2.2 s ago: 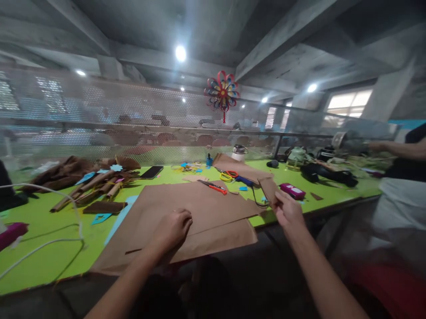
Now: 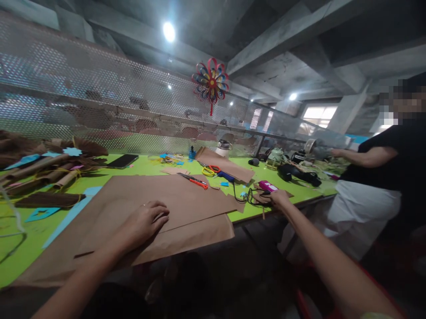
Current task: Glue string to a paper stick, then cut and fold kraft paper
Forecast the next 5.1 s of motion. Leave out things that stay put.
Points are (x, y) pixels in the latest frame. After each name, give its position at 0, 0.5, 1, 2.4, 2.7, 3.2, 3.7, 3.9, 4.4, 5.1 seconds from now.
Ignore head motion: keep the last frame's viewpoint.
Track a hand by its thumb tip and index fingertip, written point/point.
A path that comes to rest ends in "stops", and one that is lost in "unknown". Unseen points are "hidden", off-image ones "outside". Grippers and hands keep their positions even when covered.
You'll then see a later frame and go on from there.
long kraft paper sheet: (166, 207) (166, 207) (157, 214) (148, 220) (155, 225) (152, 219) (156, 215) (153, 219) (159, 222) (160, 203)
left hand: (170, 215)/(169, 216) (169, 216)/(170, 218) (132, 242)/(152, 231) (56, 240)/(61, 203) (96, 223)/(91, 222) (87, 202)/(92, 196) (117, 200)/(120, 192) (128, 199)/(129, 190) (121, 196)/(126, 188) unknown

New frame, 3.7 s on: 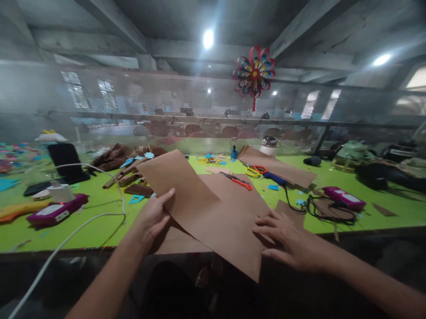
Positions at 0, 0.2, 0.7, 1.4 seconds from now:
long kraft paper sheet: (208, 211) (205, 213) (210, 217) (211, 200)
right hand: (267, 256)/(254, 236) (268, 256)/(254, 232) (279, 232)/(260, 228) (220, 187)/(225, 190)

